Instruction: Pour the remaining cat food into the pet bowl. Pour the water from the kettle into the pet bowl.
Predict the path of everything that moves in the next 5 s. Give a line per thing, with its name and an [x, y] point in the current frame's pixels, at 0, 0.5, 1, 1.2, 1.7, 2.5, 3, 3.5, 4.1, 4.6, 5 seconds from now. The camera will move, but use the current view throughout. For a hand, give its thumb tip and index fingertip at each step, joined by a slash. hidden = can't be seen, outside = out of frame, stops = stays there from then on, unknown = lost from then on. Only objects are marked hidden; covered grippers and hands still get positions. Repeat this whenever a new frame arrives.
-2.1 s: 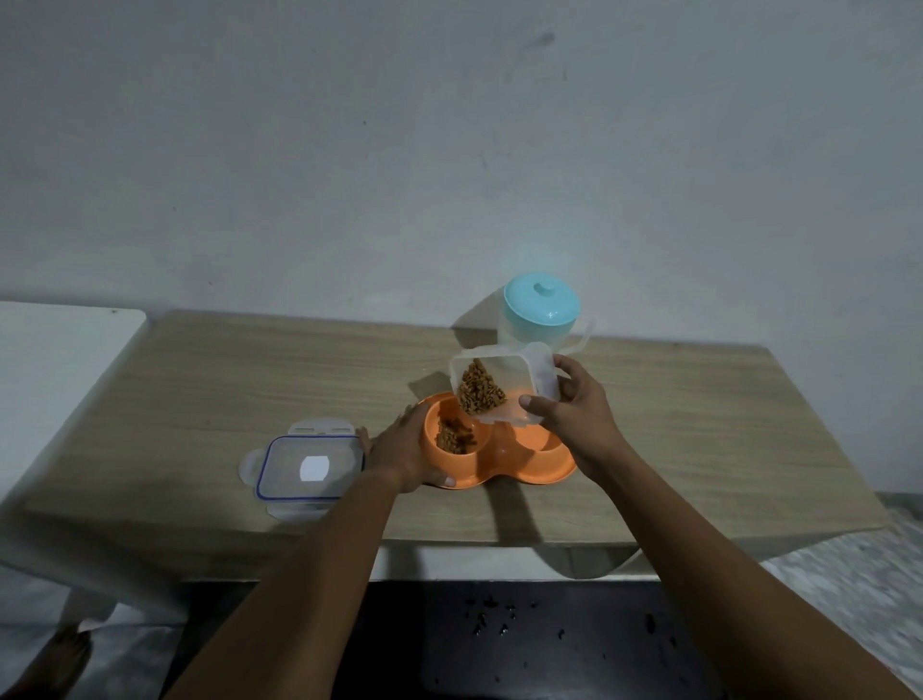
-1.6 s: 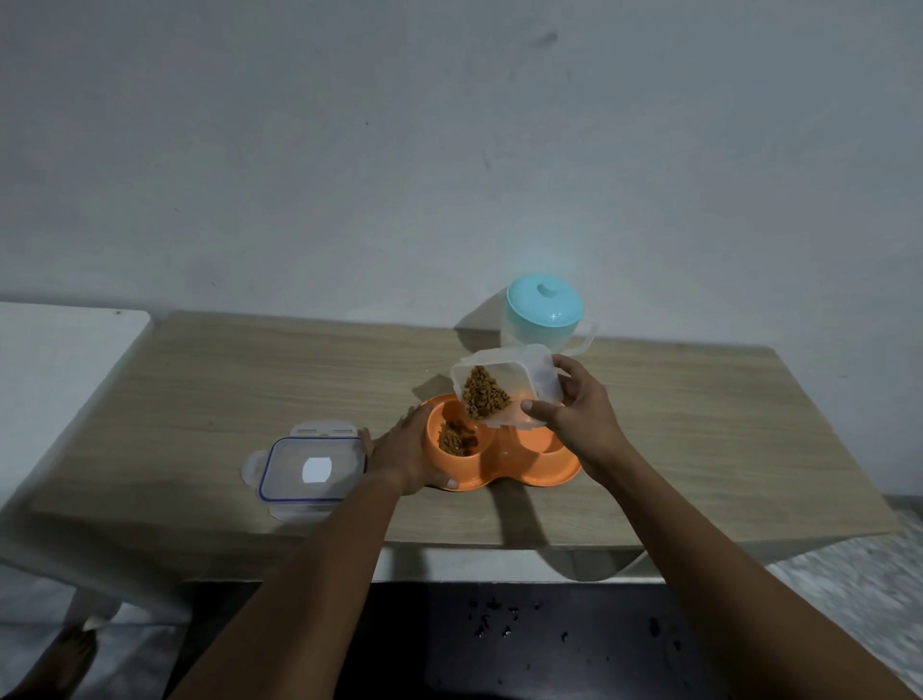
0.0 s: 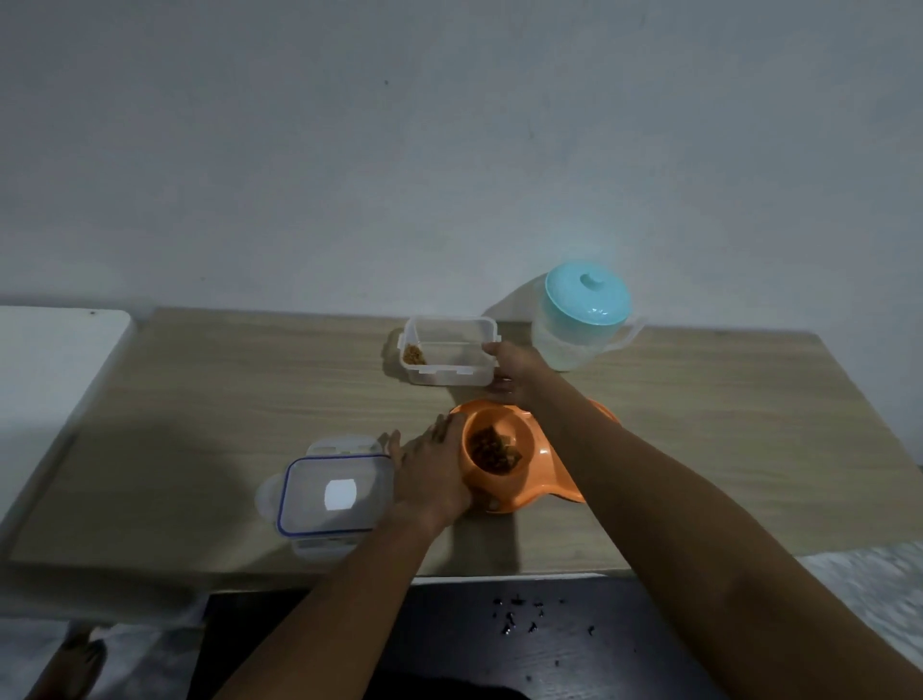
clear water jug with blue lid: [581, 315] [581, 315] [581, 315] [581, 315] [582, 319] [664, 349] [694, 423] [703, 438] [713, 438] [716, 438] [719, 434]
left hand: [479, 484]/[471, 412] [496, 501]/[466, 412] [540, 494]/[487, 399] [542, 495]/[484, 403] [542, 490]/[487, 405] [538, 493]/[483, 407] [530, 487]/[480, 399] stops
right hand: [483, 349]/[486, 358] [510, 371]/[517, 357] [600, 412]/[602, 395] [637, 346]/[645, 331] [620, 294]/[605, 320] [724, 316]/[690, 341] [723, 379]/[727, 404] [724, 395]/[726, 423] [725, 391]/[734, 421] [728, 390]/[741, 423] [730, 387]/[744, 420]

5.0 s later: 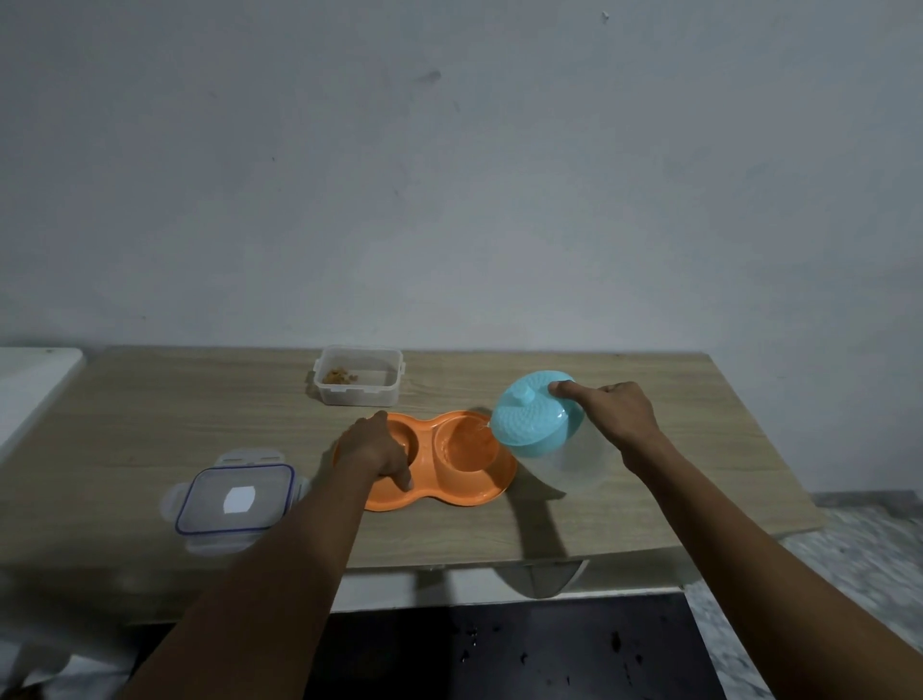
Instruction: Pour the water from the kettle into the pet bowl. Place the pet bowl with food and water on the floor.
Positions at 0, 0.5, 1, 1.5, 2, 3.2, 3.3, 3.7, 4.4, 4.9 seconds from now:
orange double pet bowl: [427, 459] [427, 459] [427, 459] [427, 459] [427, 459] [427, 459] [427, 459] [427, 458] [541, 461] outside
clear water jug with blue lid: [548, 426] [544, 427] [550, 426] [560, 427] [559, 426] [470, 344] [469, 344] [461, 350] stops
left hand: [410, 488]/[378, 412] [408, 490]/[378, 412] [407, 491]/[378, 411] [408, 491]/[378, 411] [408, 491]/[378, 412] [407, 488]/[378, 413] [406, 487]/[377, 411] [379, 439]/[337, 430] [479, 450]/[472, 436] outside/[887, 435]
right hand: [553, 385]/[572, 414] [548, 384]/[577, 414] [556, 382]/[579, 418] [566, 387]/[587, 420] [564, 382]/[586, 415] [495, 321]/[493, 338] [497, 315]/[499, 343] [502, 436]/[501, 459] [624, 458]/[624, 459] outside

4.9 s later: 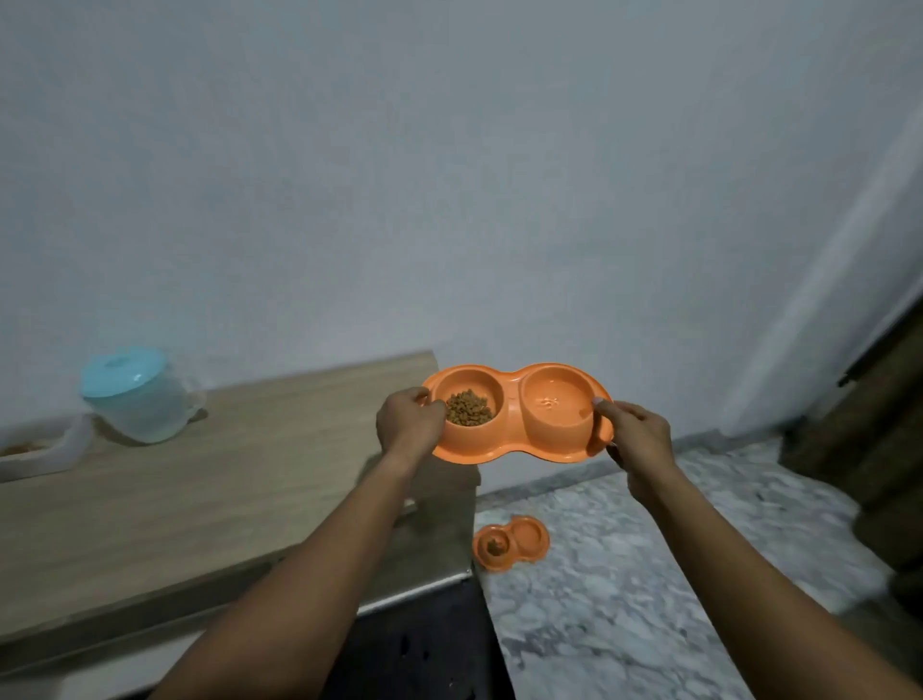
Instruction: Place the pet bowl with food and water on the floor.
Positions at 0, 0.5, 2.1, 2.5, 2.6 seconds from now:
orange double pet bowl: [515, 413] [659, 416] [593, 525] stops
left hand: [440, 402]/[431, 388] [610, 405]/[597, 394] [603, 465]/[588, 459] [598, 389]/[594, 372] [598, 381]/[595, 366]
right hand: [594, 402]/[596, 409] [728, 415]/[726, 418] [622, 466]/[625, 460] [636, 385]/[636, 379] [638, 378]/[639, 374]

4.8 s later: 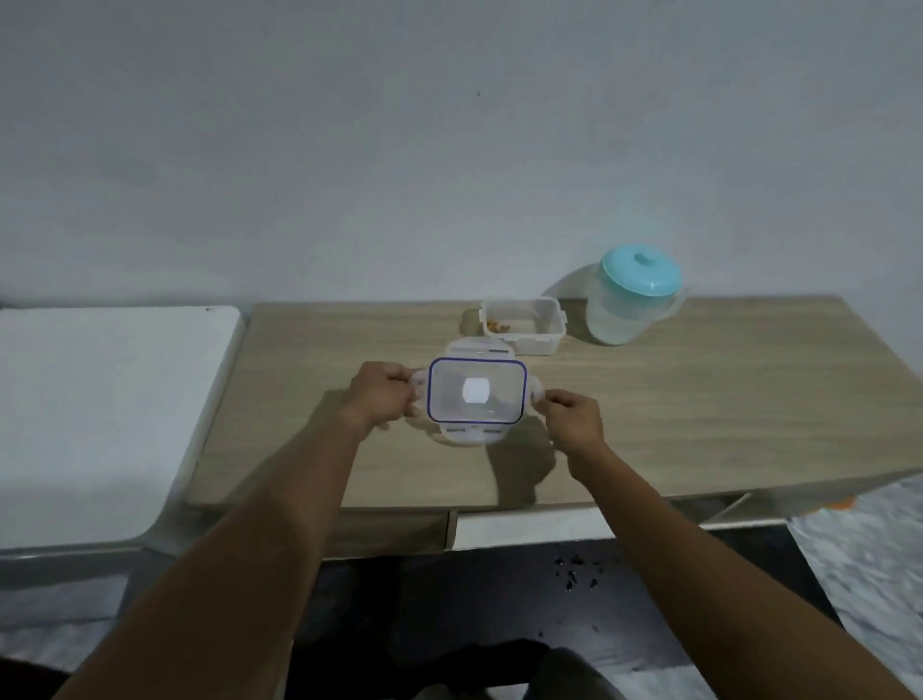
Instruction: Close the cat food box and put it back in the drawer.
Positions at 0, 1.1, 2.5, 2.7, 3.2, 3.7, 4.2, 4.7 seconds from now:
clear blue-rimmed box lid: [476, 391] [525, 313] [525, 317] stops
left hand: [416, 392]/[422, 392] [486, 312]/[478, 298] [493, 313]/[481, 315] [493, 313]/[481, 319] [496, 316]/[480, 322] [496, 320]/[485, 330] [521, 361]/[505, 299] [521, 361]/[497, 324]
right hand: [534, 399]/[528, 404] [564, 317]/[573, 306] [562, 315]/[558, 319] [561, 318]/[552, 325] [559, 326]/[560, 321] [564, 327]/[562, 328] [547, 367]/[539, 294] [533, 356]/[547, 307]

